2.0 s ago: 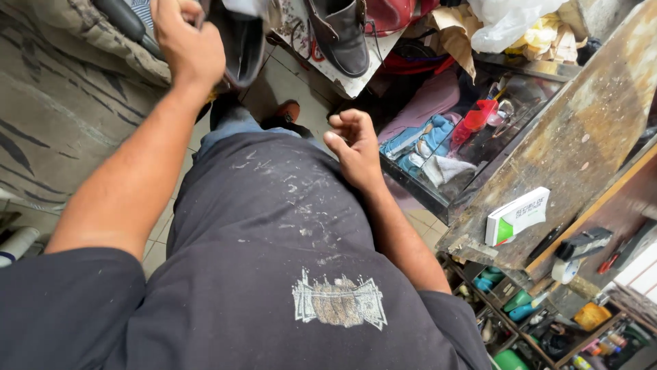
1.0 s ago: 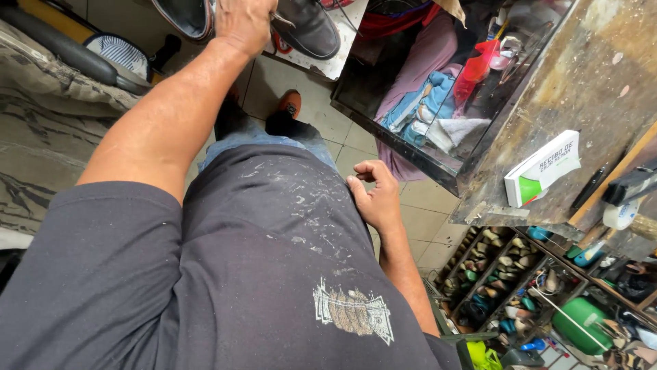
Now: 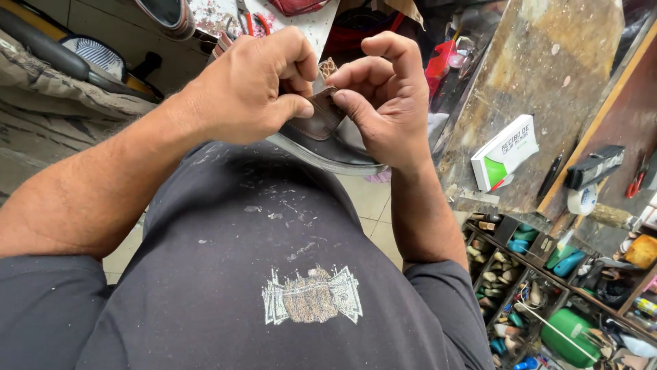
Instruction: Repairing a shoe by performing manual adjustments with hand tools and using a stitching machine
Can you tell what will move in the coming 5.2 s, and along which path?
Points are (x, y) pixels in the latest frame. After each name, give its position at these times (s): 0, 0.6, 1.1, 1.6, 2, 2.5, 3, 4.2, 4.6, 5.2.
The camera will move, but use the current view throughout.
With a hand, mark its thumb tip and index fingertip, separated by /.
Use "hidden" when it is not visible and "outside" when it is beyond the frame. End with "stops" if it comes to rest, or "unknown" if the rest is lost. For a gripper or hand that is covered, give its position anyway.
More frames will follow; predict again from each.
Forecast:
dark leather boat shoe with brown trim and loose lace: (308, 123) (303, 132) (306, 128) (298, 129) (288, 127) (281, 116) (293, 86) (259, 153) (257, 159) (263, 158)
left hand: (301, 108)/(305, 80) (302, 121)/(308, 86) (302, 121)/(310, 84) (300, 123)/(309, 89) (292, 122)/(297, 92) (286, 138)/(280, 138) (325, 120)/(310, 91) (301, 147)/(297, 139) (280, 136)/(293, 133) (299, 143)/(295, 138)
right hand: (334, 93)/(367, 51) (329, 103)/(350, 92) (325, 106)/(355, 83) (324, 105)/(343, 82) (315, 108)/(328, 102) (319, 111)/(315, 88) (335, 88)/(333, 86) (316, 123)/(332, 76) (315, 123)/(332, 103) (317, 122)/(338, 107)

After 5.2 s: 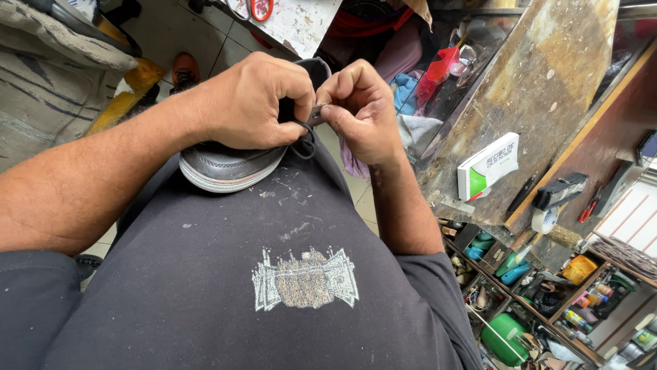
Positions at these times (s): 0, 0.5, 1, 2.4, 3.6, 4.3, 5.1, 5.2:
dark leather boat shoe with brown trim and loose lace: (259, 139) (264, 137) (229, 127) (226, 100) (258, 123) (249, 124) (255, 127) (257, 128)
scissors with an orange handle: (253, 8) (253, 8) (253, 8) (344, 110) (369, 135) (344, 113) (361, 136) (361, 136)
left hand: (299, 128)/(296, 122) (301, 128)/(298, 123) (265, 126)/(268, 110) (264, 103)/(258, 38) (303, 137)/(336, 32) (307, 130)/(286, 127) (298, 139)/(309, 76) (300, 141)/(313, 78)
right hand: (322, 109)/(346, 97) (326, 110)/(351, 100) (327, 38)/(337, 22) (333, 154)/(335, 96) (351, 161)/(364, 132) (313, 132)/(339, 106) (351, 176)/(356, 133) (353, 176)/(359, 133)

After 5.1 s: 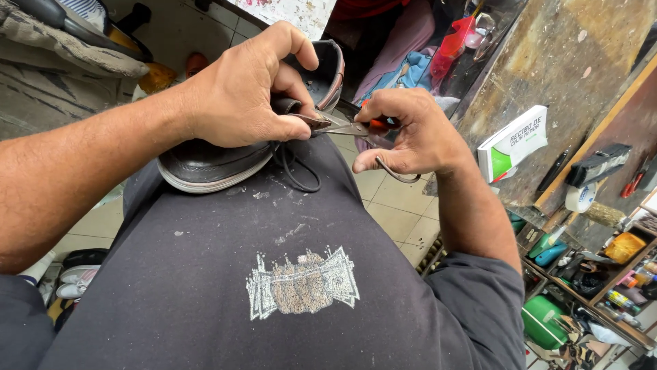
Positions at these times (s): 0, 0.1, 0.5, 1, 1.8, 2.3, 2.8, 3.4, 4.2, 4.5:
dark leather boat shoe with brown trim and loose lace: (257, 128) (258, 129) (257, 131) (257, 133) (244, 123) (238, 118) (232, 107) (234, 3) outside outside
scissors with an orange handle: (365, 128) (366, 128) (367, 132) (366, 133) (342, 81) (331, 60) (341, 31) (311, 12) (308, 21) (315, 27)
chair with patterned beige cushion: (56, 82) (56, 82) (56, 82) (56, 82) (56, 82) (56, 82) (56, 82) (56, 82) (56, 82) outside
left hand: (301, 137)/(307, 71) (303, 139)/(311, 73) (305, 143)/(313, 75) (304, 144)/(312, 77) (290, 111)/(287, 55) (278, 91)/(274, 48) (263, 72)/(252, 35) outside (50, 10)/outside (35, 66)/(17, 10)
right hand: (357, 170)/(361, 125) (359, 170)/(364, 125) (358, 169)/(369, 130) (355, 168)/(371, 130) (311, 104)/(336, 72) (299, 89)/(320, 57) (309, 49)/(329, 22) (300, 24)/(311, 18) (286, 41)/(293, 22) (256, 113)/(257, 100)

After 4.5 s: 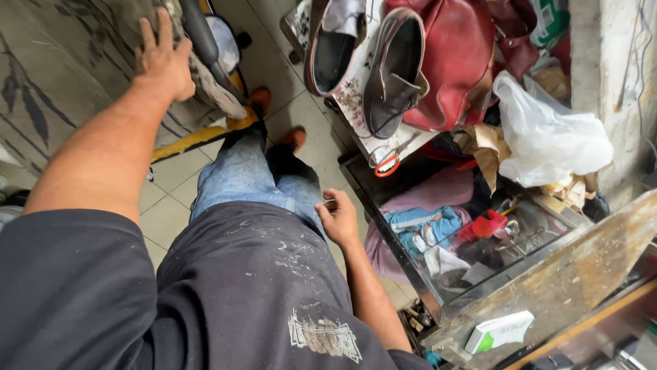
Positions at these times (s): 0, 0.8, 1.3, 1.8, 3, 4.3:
chair with patterned beige cushion: (92, 77) (85, 167) (54, 164) (61, 174) (5, 39) (81, 58)
left hand: (173, 89)/(187, 44) (43, 157)/outside (60, 130)/(42, 130) (117, 177)/(103, 172) (164, 113)/(153, 105) outside
right hand: (318, 204)/(325, 194) (340, 242)/(344, 236) (321, 274)/(325, 269) (310, 260)/(319, 249) (324, 191)/(331, 184) (182, 165)/(189, 163)

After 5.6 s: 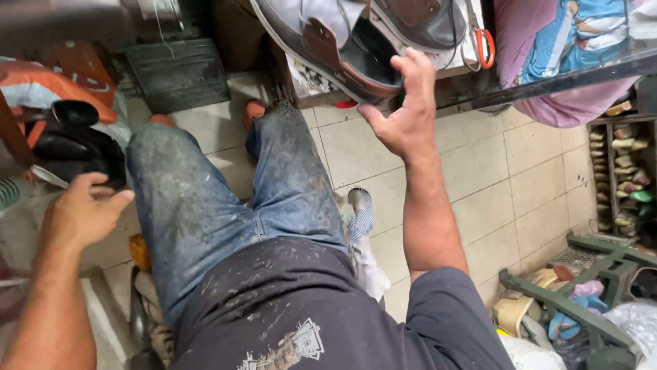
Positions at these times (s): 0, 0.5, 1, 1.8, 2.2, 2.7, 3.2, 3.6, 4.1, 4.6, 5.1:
dark leather boat shoe with brown trim: (331, 46) (313, 86) (266, 180) (174, 166) (177, 207) (185, 207) (178, 208) (175, 209) (171, 211) (163, 221) (155, 223)
left hand: (129, 199)/(107, 187) (231, 200)/(207, 157) (219, 210)/(183, 166) (184, 168)/(185, 157) (174, 213)/(177, 207) (182, 215)/(187, 210) (181, 214)/(180, 202) (180, 216)/(180, 204) (174, 220)/(177, 213) (176, 224)/(176, 212) (167, 233)/(169, 222)
right hand: (362, 107)/(394, 63) (342, 154)/(373, 153) (326, 234)/(347, 186) (217, 82)/(217, 39) outside/(181, 1) outside/(214, 12) (184, 53)/(197, 37) (267, 33)/(289, 21) outside (172, 71)/(167, 65) (144, 24)/outside

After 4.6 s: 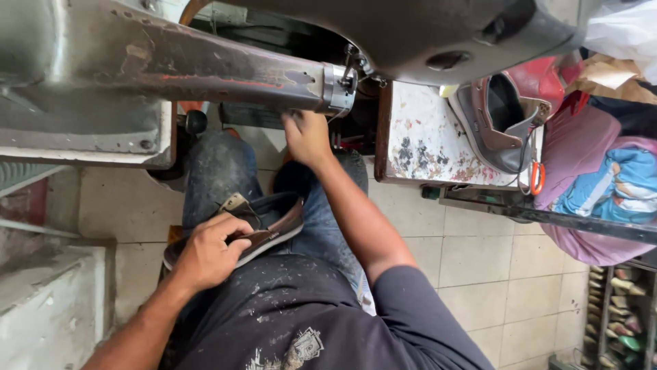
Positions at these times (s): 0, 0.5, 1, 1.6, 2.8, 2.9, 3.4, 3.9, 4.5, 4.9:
dark leather boat shoe with brown trim: (238, 232) (230, 232) (235, 229) (287, 194) (307, 151) (305, 147) (300, 146) (298, 137) (299, 127) (296, 127)
left hand: (248, 239)/(253, 229) (236, 243)/(242, 235) (239, 234)/(246, 225) (289, 185)/(295, 171) (312, 102)/(302, 95) (306, 91)/(299, 89) (295, 89)/(302, 88) (303, 71)/(295, 79) (321, 67)/(308, 59) (324, 76)/(296, 70)
right hand: (288, 111)/(286, 105) (263, 57)/(274, 33) (249, 158)/(247, 149) (320, 216)/(320, 194) (345, 162)/(347, 138) (344, 156)/(345, 133) (339, 153)/(348, 128) (341, 143)/(356, 122) (348, 133)/(359, 115) (348, 131)/(359, 114)

